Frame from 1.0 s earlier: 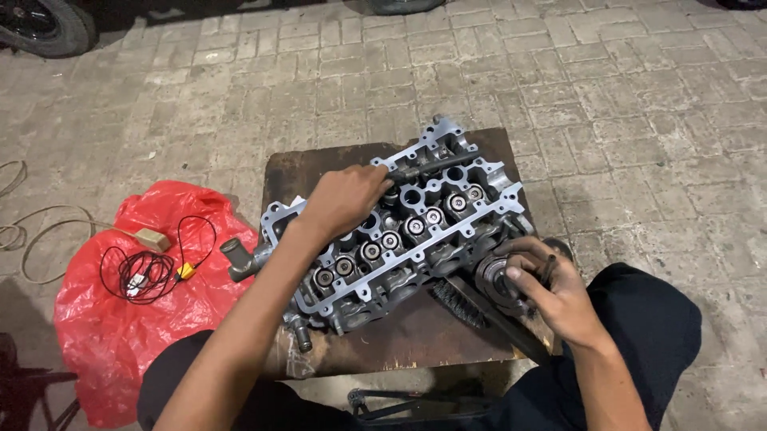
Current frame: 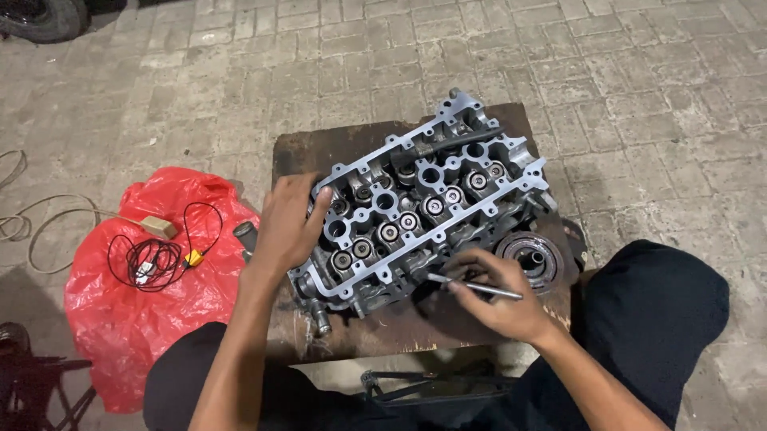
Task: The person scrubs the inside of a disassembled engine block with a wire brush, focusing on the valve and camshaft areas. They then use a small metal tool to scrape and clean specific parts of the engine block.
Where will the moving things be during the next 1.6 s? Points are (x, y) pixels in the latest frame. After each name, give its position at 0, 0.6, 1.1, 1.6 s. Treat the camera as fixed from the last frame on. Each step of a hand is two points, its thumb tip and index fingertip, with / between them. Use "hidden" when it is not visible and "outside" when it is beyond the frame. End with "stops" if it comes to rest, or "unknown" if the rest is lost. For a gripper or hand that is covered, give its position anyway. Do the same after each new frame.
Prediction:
thin metal scraping rod: (476, 286) (489, 257) (456, 289) (465, 275)
right hand: (451, 283)/(448, 267) (472, 243)/(458, 254) (436, 274)/(422, 282) (439, 267)/(438, 283)

